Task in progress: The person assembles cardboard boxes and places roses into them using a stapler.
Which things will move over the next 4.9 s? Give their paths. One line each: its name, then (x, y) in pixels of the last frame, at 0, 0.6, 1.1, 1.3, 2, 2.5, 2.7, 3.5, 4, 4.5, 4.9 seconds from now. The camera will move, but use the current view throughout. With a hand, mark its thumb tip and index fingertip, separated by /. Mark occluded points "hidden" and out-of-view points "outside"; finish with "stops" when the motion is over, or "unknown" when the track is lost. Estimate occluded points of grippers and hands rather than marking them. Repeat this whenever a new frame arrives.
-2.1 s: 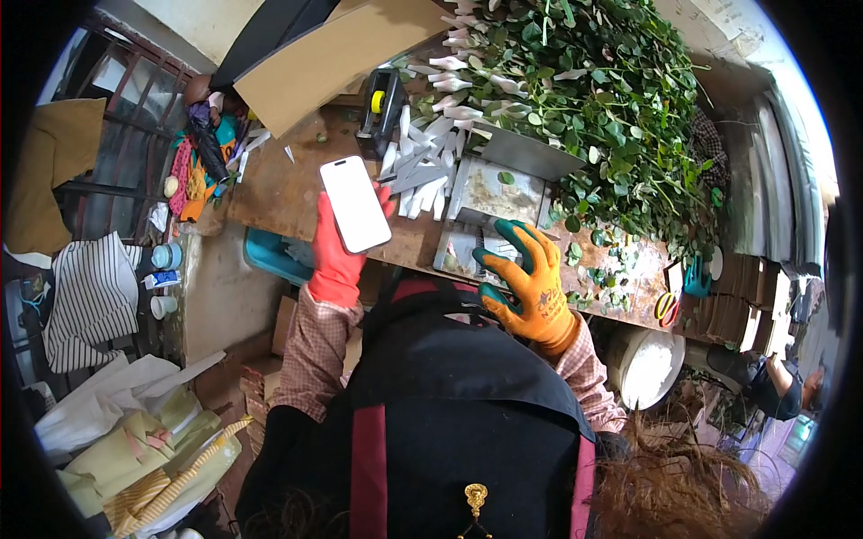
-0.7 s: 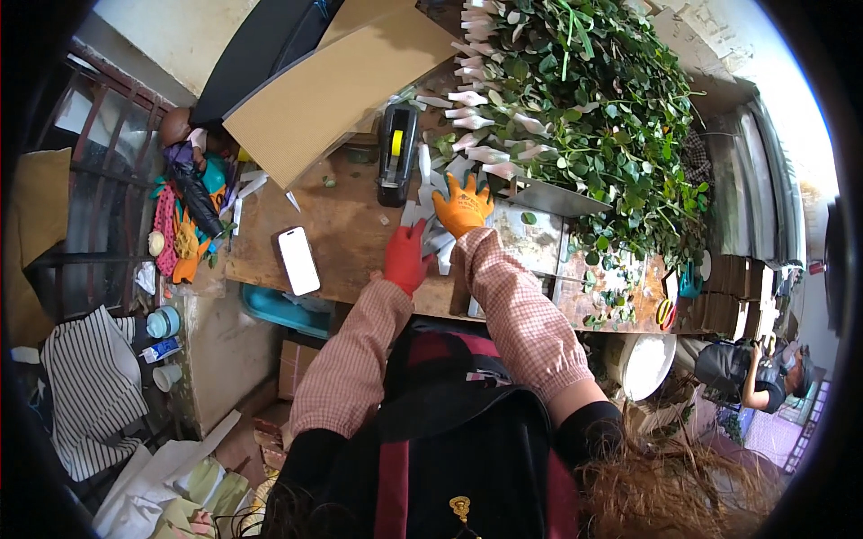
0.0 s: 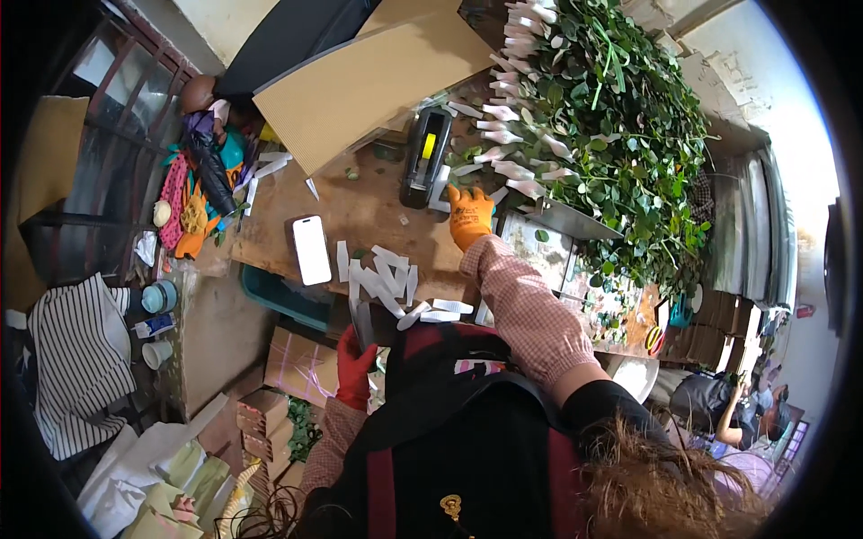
metal plier stapler: (361, 323) (350, 333) (355, 337) (352, 339) (348, 339) (403, 327) (394, 343) (359, 344) (338, 339) (341, 340) (337, 347)
bunch of white net bud sleeves: (387, 280) (387, 280) (387, 280) (387, 280) (387, 280) (387, 280) (387, 280) (387, 280) (345, 287) hidden hidden
left hand: (375, 346)/(354, 324) (358, 355)/(349, 337) (363, 362)/(360, 335) (360, 362)/(358, 338) (368, 363)/(359, 330) (398, 336)/(394, 308) (396, 350)/(385, 323) (382, 357)/(361, 338) (362, 344)/(353, 336) (362, 344)/(353, 335) (356, 356)/(345, 345)
right hand: (455, 206)/(452, 188) (473, 193)/(479, 174) (448, 230)/(454, 220) (420, 268)/(424, 240) (513, 338)/(513, 316) (490, 206)/(482, 193) (496, 238)/(487, 227) (452, 302)/(449, 280) (355, 293)/(340, 262) (371, 321)/(355, 293) (378, 343)/(358, 321)

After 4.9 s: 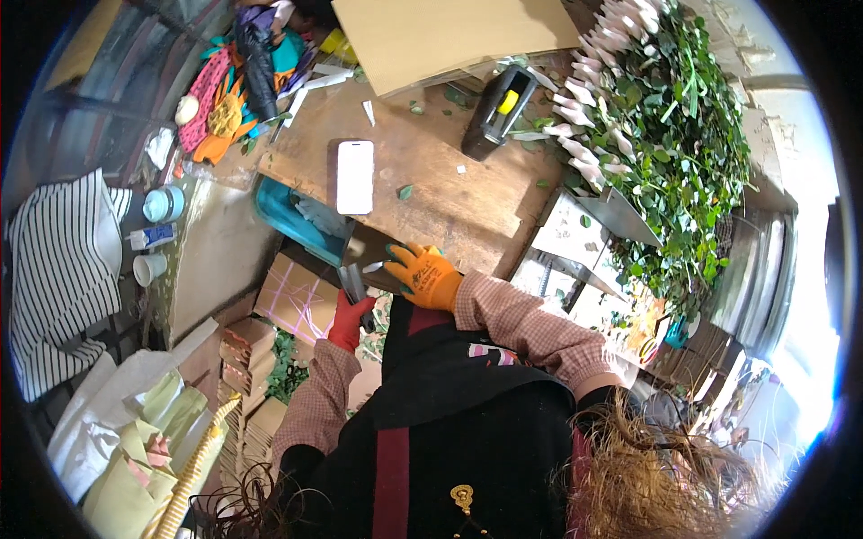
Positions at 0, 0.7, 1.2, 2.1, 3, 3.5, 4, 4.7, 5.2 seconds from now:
metal plier stapler: (353, 284) (444, 191) (438, 197) stops
large corrugated cardboard sheet: hidden hidden hidden hidden hidden (382, 259) (387, 258) (380, 261) (377, 285)
left hand: (372, 298)/(360, 284) (445, 210)/(440, 166) outside outside (545, 334)/(549, 317) (395, 303)/(389, 283) (368, 264)/(368, 255) (377, 290)/(377, 286) (384, 320)/(386, 314)
right hand: (404, 289)/(388, 262) (496, 332)/(507, 307) (510, 371)/(524, 351) (518, 400)/(532, 387) (624, 357)/(622, 350) (552, 361)/(547, 347) (419, 304)/(413, 277) (373, 231)/(367, 207) (374, 224)/(366, 202)

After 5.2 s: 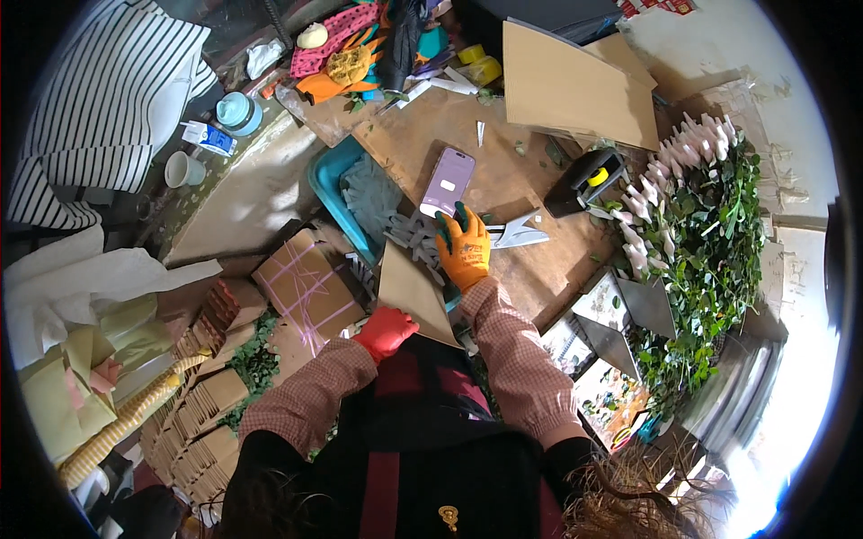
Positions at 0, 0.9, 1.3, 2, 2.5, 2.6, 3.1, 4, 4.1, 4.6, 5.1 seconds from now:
large corrugated cardboard sheet: (411, 296) (418, 308) (418, 303) (411, 308) (426, 315) (455, 354) (486, 466) (685, 382) (682, 374) (638, 318) (598, 317)
left hand: (405, 333)/(409, 329) (401, 370)/(422, 347) (410, 350)/(422, 340) (402, 356)/(408, 349) (440, 352)/(447, 325) (428, 315)/(413, 284) (470, 398)/(485, 390) (590, 416)/(577, 425) (605, 416)/(585, 428) (607, 311)/(587, 335) (573, 318)/(597, 308)
right hand: (441, 237)/(445, 212) (444, 235)/(446, 210) (445, 234)/(446, 210) (444, 233)/(448, 208) (474, 385)/(469, 359) (495, 417)/(491, 397) outside/(540, 526) (753, 399)/(763, 378) (744, 373)/(751, 353) (666, 314)/(663, 305) (653, 339)/(660, 326)

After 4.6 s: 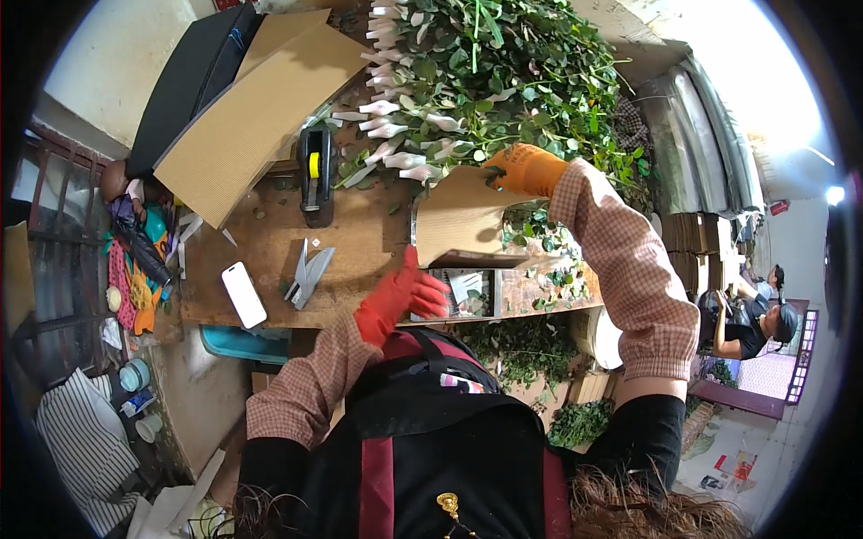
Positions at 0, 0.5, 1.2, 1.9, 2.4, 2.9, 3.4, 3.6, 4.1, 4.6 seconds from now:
large corrugated cardboard sheet: (461, 220) (456, 237) (457, 260) (461, 254) (457, 246) (450, 242) (482, 286) (494, 284) (444, 248) (409, 253)
left hand: (415, 255)/(435, 280) (434, 263)/(448, 231) (428, 267)/(446, 233) (430, 264)/(448, 232) (426, 264)/(444, 232) (427, 262)/(445, 231) (440, 256)/(447, 226) (438, 252)/(449, 229) (424, 260)/(437, 232) (400, 261)/(418, 234)
right hand: (486, 185)/(483, 175) (482, 230)/(484, 206) (535, 230)/(518, 230) (577, 279)/(572, 267) (561, 285)/(550, 267) (479, 281)/(472, 257) (380, 276)/(365, 259) (349, 293)/(336, 277) (502, 289)/(508, 258) (697, 296)/(692, 301)

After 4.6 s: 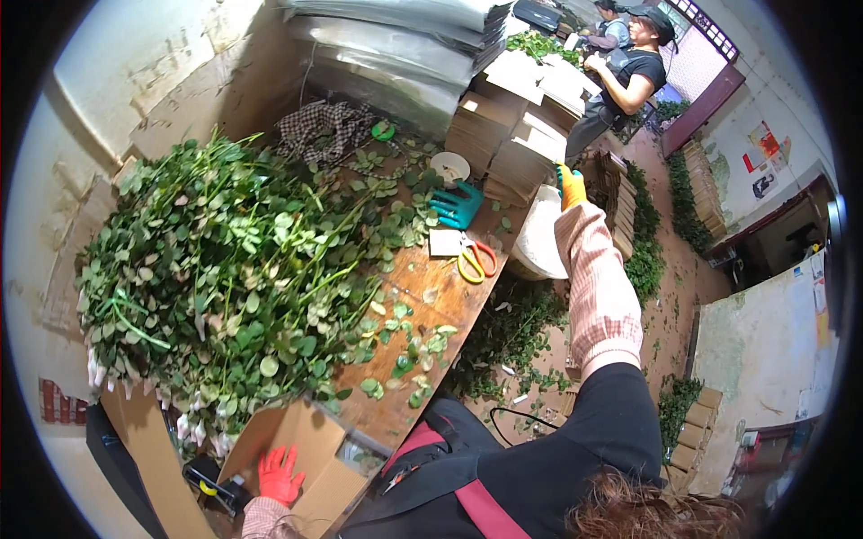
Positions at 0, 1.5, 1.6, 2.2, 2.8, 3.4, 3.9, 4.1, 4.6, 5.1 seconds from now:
large corrugated cardboard sheet: (310, 458) (353, 435) (350, 437) (278, 380) (357, 422) (350, 437) (346, 444) (319, 423) (336, 451) (336, 452)
small cardboard piece: hidden hidden hidden hidden outside (298, 453) (284, 458) stops
left hand: (311, 469)/(300, 441) (318, 439)/(307, 421) (318, 438)/(307, 420) (306, 428)/(296, 412) (318, 439)/(311, 425) (318, 461)/(308, 442) (316, 457)/(311, 440) (325, 460)/(313, 437) (316, 460)/(312, 446) (319, 463)/(316, 449)
right hand: (576, 159)/(579, 164) (230, 513)/(221, 498) (232, 511)/(220, 496) (245, 504)/(224, 475) (250, 500)/(259, 501) (316, 414)/(319, 399) (324, 457)/(328, 433) (339, 472)/(330, 466) (217, 318)/(213, 311) (195, 301)/(187, 294)

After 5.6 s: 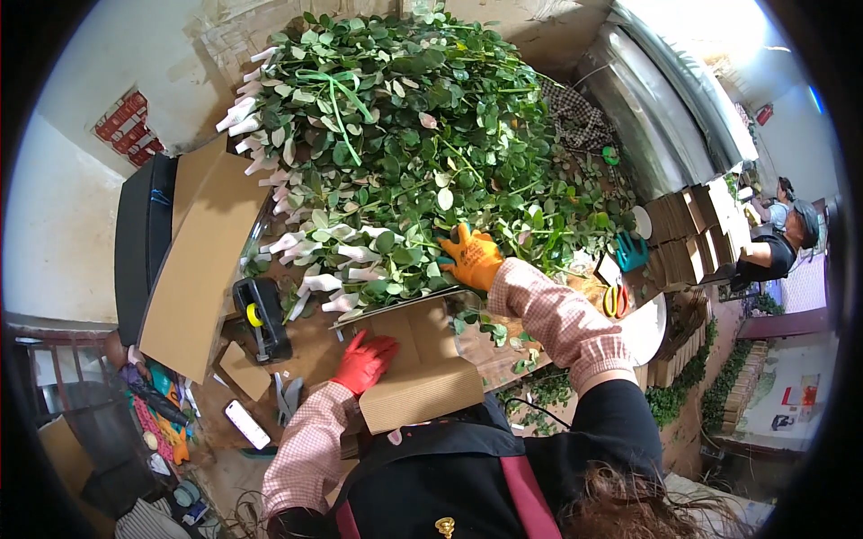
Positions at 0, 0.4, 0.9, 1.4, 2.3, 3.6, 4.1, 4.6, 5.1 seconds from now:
green plastic strap: (337, 94) (337, 94) (337, 94) (370, 97) hidden hidden hidden hidden hidden
rose with white net sleeve: (438, 256) (422, 228) stops
rose with white net sleeve: hidden hidden hidden hidden hidden (444, 317) (458, 333) stops
left hand: (387, 364)/(397, 346) (386, 364)/(396, 345) (390, 359)/(397, 343) (390, 364)/(398, 349) (384, 358)/(392, 346) (377, 337)/(387, 319) (396, 361)/(398, 337) (390, 366)/(397, 348) (389, 369)/(397, 351)
right hand: (441, 264)/(444, 235) (444, 248)/(418, 229) (386, 148)/(393, 129) (366, 108)/(364, 114) (580, 295)/(588, 288) (508, 314)/(482, 292) (510, 329)/(493, 318) (490, 267)/(464, 241) (480, 260)/(452, 232)

